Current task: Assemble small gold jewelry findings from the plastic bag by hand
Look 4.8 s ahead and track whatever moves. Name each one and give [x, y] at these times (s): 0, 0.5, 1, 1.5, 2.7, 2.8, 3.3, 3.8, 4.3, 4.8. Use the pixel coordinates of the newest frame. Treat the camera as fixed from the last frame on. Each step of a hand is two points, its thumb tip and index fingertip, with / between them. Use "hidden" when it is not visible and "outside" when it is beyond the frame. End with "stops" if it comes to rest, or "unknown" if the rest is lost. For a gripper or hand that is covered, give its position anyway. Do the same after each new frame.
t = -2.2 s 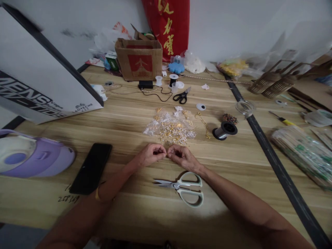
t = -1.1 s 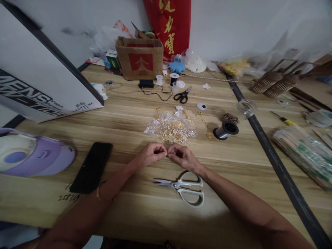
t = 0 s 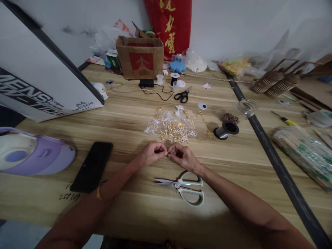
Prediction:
left hand: [168, 154]/[165, 155] [167, 154]/[166, 155] [168, 155]/[165, 155] [169, 152]/[165, 154] [171, 154]/[167, 155] [171, 154]/[167, 155] [169, 154]/[167, 154] [170, 156]/[170, 159] [168, 155]/[167, 156] [168, 154]/[165, 155]
right hand: [168, 156]/[169, 155] [169, 155]/[169, 156] [169, 154]/[169, 155] [170, 154]/[170, 156] [170, 153]/[171, 155] [170, 154]/[171, 155] [169, 156]/[170, 144] [169, 158]/[167, 141] [169, 160]/[166, 145] [171, 155]/[170, 157]

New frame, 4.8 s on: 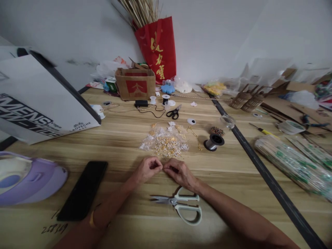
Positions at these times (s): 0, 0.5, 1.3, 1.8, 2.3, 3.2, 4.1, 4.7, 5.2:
right hand: [165, 169]/[165, 172] [168, 166]/[168, 168] [166, 170]/[161, 169] [166, 169]/[163, 169] [166, 168]/[165, 170] [166, 166]/[166, 168] [166, 166]/[163, 163] [167, 165]/[165, 167] [167, 166]/[164, 168]

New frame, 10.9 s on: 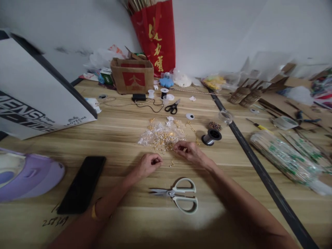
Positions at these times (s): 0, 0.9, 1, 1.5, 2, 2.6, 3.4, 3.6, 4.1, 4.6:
small gold beaded jewelry piece: [171, 165] [171, 165] [171, 165] [171, 165] [171, 165] [164, 164] [164, 165] [163, 165] [165, 166] [167, 165]
right hand: [176, 151]/[175, 152] [177, 164]/[177, 166] [176, 164]/[176, 166] [176, 165]/[176, 168] [178, 166]/[178, 166] [172, 164]/[173, 165] [170, 166]/[166, 161] [168, 166]/[166, 166] [169, 166]/[168, 169] [168, 166]/[166, 166]

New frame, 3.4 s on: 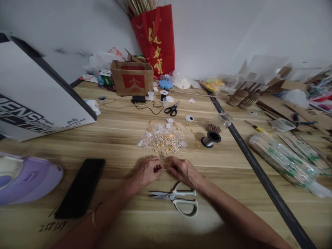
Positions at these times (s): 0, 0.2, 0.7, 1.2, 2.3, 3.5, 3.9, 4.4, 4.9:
small gold beaded jewelry piece: [164, 169] [164, 168] [165, 170] [167, 169] [172, 169] [171, 168] [170, 168] [168, 169] [167, 171]
right hand: [170, 169]/[166, 164] [168, 169]/[166, 169] [169, 169]/[168, 171] [168, 169]/[166, 169] [174, 170]/[173, 171] [172, 166]/[174, 167] [173, 167]/[175, 169] [174, 168]/[174, 170] [174, 169]/[176, 172]

